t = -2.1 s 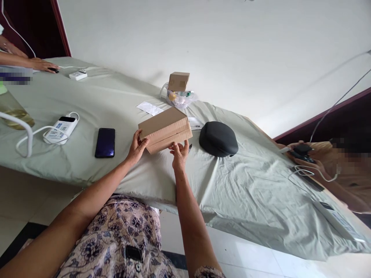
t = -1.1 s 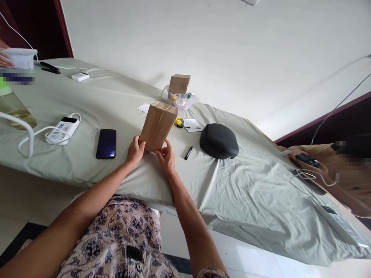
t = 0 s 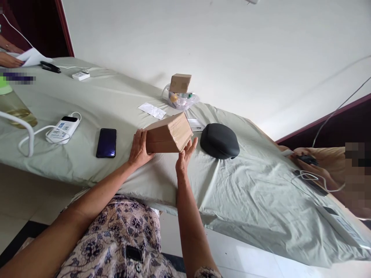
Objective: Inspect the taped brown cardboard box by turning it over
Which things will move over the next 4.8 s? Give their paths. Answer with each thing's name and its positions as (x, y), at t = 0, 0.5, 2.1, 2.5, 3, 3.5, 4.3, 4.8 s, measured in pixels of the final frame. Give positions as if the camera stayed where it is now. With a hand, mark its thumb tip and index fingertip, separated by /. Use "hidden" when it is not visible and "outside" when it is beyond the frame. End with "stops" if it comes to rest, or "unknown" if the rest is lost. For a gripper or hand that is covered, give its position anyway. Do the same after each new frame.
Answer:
taped brown cardboard box: (168, 134) (170, 137) (155, 124) (159, 128) (159, 134) (156, 130) (159, 129) (160, 132)
left hand: (157, 152)/(146, 131) (157, 155)/(150, 131) (156, 147)/(140, 129) (150, 139)/(144, 130) (153, 143)/(144, 129) (141, 134)/(143, 127) (156, 147)/(145, 129) (152, 142)/(151, 137)
right hand: (182, 149)/(194, 136) (192, 146)/(195, 137) (154, 155)/(180, 136) (176, 144)/(178, 142) (177, 144)/(178, 146) (167, 146)/(168, 140) (163, 147)/(171, 140) (178, 147)/(176, 142)

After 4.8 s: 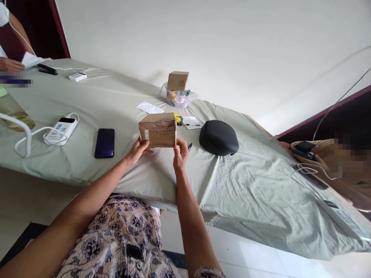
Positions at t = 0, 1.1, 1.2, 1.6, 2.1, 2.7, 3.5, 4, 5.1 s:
taped brown cardboard box: (158, 130) (165, 134) (165, 134) (162, 132) (156, 130) (155, 131) (166, 138) (160, 135) (154, 131)
black marker pen: (190, 147) (190, 147) (190, 147) (190, 147) (190, 147) (190, 147) hidden hidden (177, 151)
left hand: (150, 141)/(150, 136) (140, 133)/(148, 140) (139, 133)/(144, 136) (146, 138)/(141, 128) (139, 133)/(135, 129) (137, 132)/(136, 131) (147, 138)/(145, 133) (145, 137)/(141, 133) (140, 133)/(135, 130)
right hand: (177, 145)/(174, 140) (194, 141)/(189, 145) (192, 141)/(188, 144) (184, 141)/(184, 140) (169, 147)/(169, 143) (171, 144)/(170, 147) (188, 142)/(188, 133) (184, 144)/(185, 143) (178, 153)/(177, 148)

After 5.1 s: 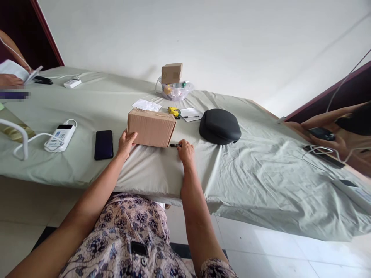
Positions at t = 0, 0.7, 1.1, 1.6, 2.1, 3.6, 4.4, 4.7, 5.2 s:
black marker pen: (176, 145) (182, 136) (176, 133) (175, 134) (182, 138) (176, 141) stops
dark blue smartphone: (104, 144) (104, 144) (104, 144) (104, 144) (104, 144) (108, 146) (125, 135) (155, 144) (159, 143)
left hand: (137, 132)/(132, 129) (137, 133)/(133, 131) (137, 133)/(133, 131) (137, 133)/(133, 131) (134, 135)/(129, 133) (101, 143)/(102, 145) (117, 136)/(115, 133) (148, 142)/(146, 142) (152, 142)/(150, 142)
right hand: (179, 148)/(177, 143) (186, 141)/(186, 136) (178, 139)/(178, 135) (178, 140)/(178, 136) (176, 140)/(181, 136) (184, 139)/(186, 137) (171, 150)/(163, 146) (158, 172)/(153, 172) (160, 170)/(156, 171)

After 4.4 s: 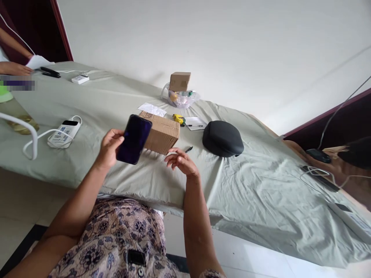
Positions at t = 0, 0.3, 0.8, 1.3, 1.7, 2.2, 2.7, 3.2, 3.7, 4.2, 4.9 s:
dark blue smartphone: (134, 139) (162, 151) (166, 150) (112, 133) (108, 142) stops
left hand: (126, 139)/(123, 135) (156, 148)/(152, 147) (160, 149)/(156, 147) (104, 131)/(100, 130) (104, 135)/(101, 136) (136, 127)/(129, 116) (166, 146)/(169, 133) (169, 149)/(162, 138) (156, 145)/(153, 130) (153, 144)/(149, 132) (147, 136)/(144, 132)
right hand: (177, 158)/(168, 152) (162, 179)/(156, 178) (164, 177)/(159, 177) (175, 150)/(174, 155) (183, 142)/(180, 145) (190, 138)/(188, 139) (178, 130)/(180, 121) (182, 130)/(180, 138) (175, 133)/(168, 140) (184, 134)/(181, 139) (173, 138)/(174, 135)

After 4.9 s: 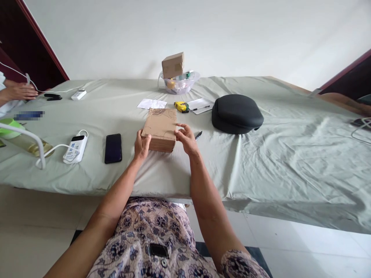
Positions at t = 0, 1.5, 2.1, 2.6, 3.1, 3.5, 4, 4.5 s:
taped brown cardboard box: (160, 130) (162, 134) (160, 135) (159, 134) (161, 125) (149, 118) (147, 117) (152, 126)
left hand: (149, 134)/(146, 130) (161, 149)/(155, 136) (148, 142)/(145, 133) (145, 141)/(142, 132) (137, 135)/(136, 131) (131, 133)/(132, 135) (142, 133)/(137, 132) (135, 134)/(142, 139)
right hand: (175, 130)/(176, 126) (189, 123)/(190, 132) (188, 123)/(183, 132) (186, 121)/(180, 132) (182, 124)/(183, 116) (155, 146)/(162, 120) (161, 137)/(161, 126) (164, 134)/(161, 131)

